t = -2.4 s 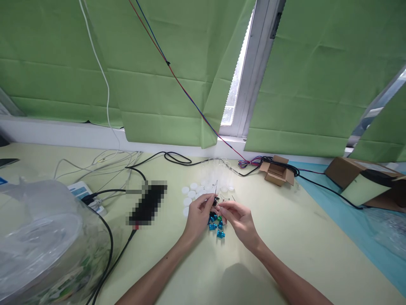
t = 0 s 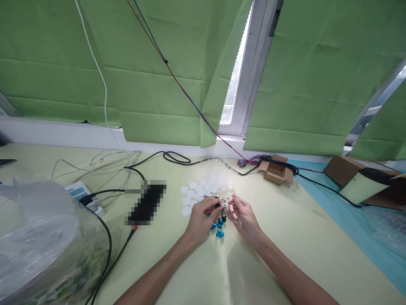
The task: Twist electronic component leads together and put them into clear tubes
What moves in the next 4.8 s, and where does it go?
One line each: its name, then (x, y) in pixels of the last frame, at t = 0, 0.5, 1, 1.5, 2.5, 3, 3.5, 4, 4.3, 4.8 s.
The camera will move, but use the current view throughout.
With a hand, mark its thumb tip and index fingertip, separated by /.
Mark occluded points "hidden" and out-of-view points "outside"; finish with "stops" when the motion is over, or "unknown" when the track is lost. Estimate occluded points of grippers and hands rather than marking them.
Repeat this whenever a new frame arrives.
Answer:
left hand: (224, 207)/(225, 208) (221, 203)/(221, 202) (221, 202)/(220, 202) (221, 202)/(220, 201) (222, 204)/(221, 203) (225, 207)/(224, 206) (223, 204)/(221, 203) stops
right hand: (235, 194)/(230, 204) (233, 197)/(229, 190) (232, 197)/(229, 198) (230, 198)/(230, 205) (232, 198)/(227, 201) (234, 196)/(231, 202) (231, 198)/(227, 194) (230, 197)/(231, 206) (230, 198)/(229, 204) (229, 200)/(225, 196)

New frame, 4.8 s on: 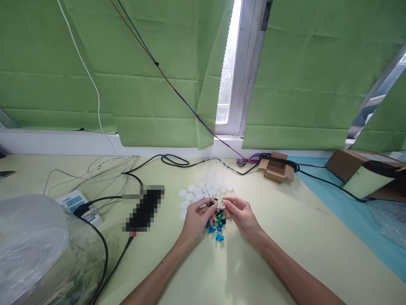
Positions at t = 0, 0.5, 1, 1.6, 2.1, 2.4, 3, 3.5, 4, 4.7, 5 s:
small black component with wire leads: (213, 202) (215, 206) (215, 206) (214, 205) (214, 205) (213, 203) (214, 204) (215, 207) stops
left hand: (219, 205)/(218, 204) (221, 209)/(220, 207) (221, 208)/(220, 208) (220, 207)/(219, 206) (220, 206)/(219, 206) (219, 205)/(218, 205) (220, 206)/(219, 205) (220, 209)/(220, 205) (220, 210)/(220, 201) (222, 212)/(224, 208) (222, 211)/(224, 210)
right hand: (228, 202)/(223, 198) (230, 199)/(227, 206) (230, 198)/(226, 200) (228, 200)/(228, 205) (228, 201)/(230, 210) (229, 201)/(224, 198) (229, 201)/(224, 202) (231, 200)/(227, 206) (231, 199)/(227, 207) (231, 199)/(228, 202) (231, 199)/(228, 203)

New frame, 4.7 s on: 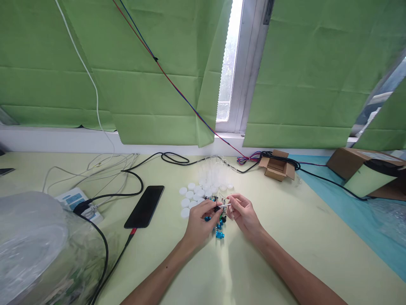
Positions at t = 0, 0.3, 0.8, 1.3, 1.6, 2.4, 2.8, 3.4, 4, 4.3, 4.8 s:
left hand: (222, 210)/(224, 206) (223, 209)/(225, 209) (222, 209)/(223, 209) (221, 207)/(221, 207) (220, 208)/(222, 207) (220, 205)/(219, 204) (220, 207)/(221, 204) (221, 208)/(224, 204) (219, 206)/(223, 213) (219, 206)/(222, 215) (218, 205)/(219, 215)
right hand: (231, 197)/(228, 200) (231, 198)/(228, 201) (232, 197)/(229, 205) (228, 199)/(227, 207) (228, 198)/(229, 210) (230, 200)/(223, 199) (230, 198)/(224, 201) (232, 196)/(228, 205) stops

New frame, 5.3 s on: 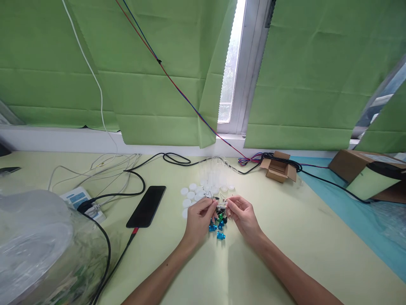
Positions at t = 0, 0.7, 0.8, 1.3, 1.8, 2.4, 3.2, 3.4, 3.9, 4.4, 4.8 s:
small black component with wire leads: (217, 202) (217, 203) (217, 203) (217, 203) (210, 200) (207, 200) (209, 200) (207, 196) (199, 192) (201, 193) (202, 195)
left hand: (217, 202)/(220, 213) (218, 204)/(221, 210) (218, 204)/(221, 210) (218, 204)/(221, 210) (214, 197)/(216, 203) (211, 194)/(211, 202) (212, 196)/(214, 203) (212, 196)/(212, 199) (203, 192)/(201, 194) (205, 191)/(203, 195) (205, 190)/(204, 196)
right hand: (229, 200)/(228, 202) (229, 200)/(229, 210) (228, 200)/(229, 211) (228, 200)/(230, 213) (235, 194)/(236, 204) (230, 202)/(230, 208) (227, 197)/(226, 203) (222, 193)/(221, 198) (221, 199)/(218, 204) (215, 215)/(211, 211) (221, 213)/(215, 212)

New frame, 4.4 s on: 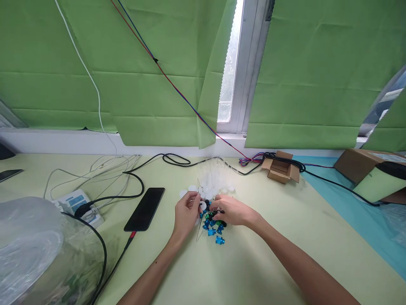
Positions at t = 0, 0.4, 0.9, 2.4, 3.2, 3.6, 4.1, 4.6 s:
small black component with wire leads: (199, 196) (200, 198) (199, 200) (201, 201) (203, 201) (206, 203) stops
left hand: (203, 194)/(202, 198) (203, 194)/(203, 199) (199, 192)/(194, 193) (201, 194)/(204, 197) (204, 195)/(205, 199) (208, 197)/(209, 201) stops
right hand: (214, 218)/(210, 214) (220, 217)/(214, 216) (213, 203)/(207, 203) (209, 194)/(213, 197) (205, 207)/(209, 205) (202, 215)/(211, 202) (203, 215)/(213, 204) (204, 209)/(214, 201)

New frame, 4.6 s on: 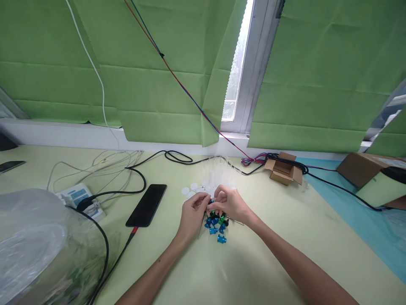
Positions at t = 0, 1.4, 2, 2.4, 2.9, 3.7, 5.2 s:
left hand: (211, 196)/(213, 199) (214, 202)/(212, 194) (211, 198)/(208, 192) stops
right hand: (207, 207)/(217, 200) (212, 191)/(216, 197) (211, 194)/(215, 198) (212, 191)/(215, 204) (212, 190)/(216, 209) (211, 195)/(211, 199) (211, 192)/(214, 204)

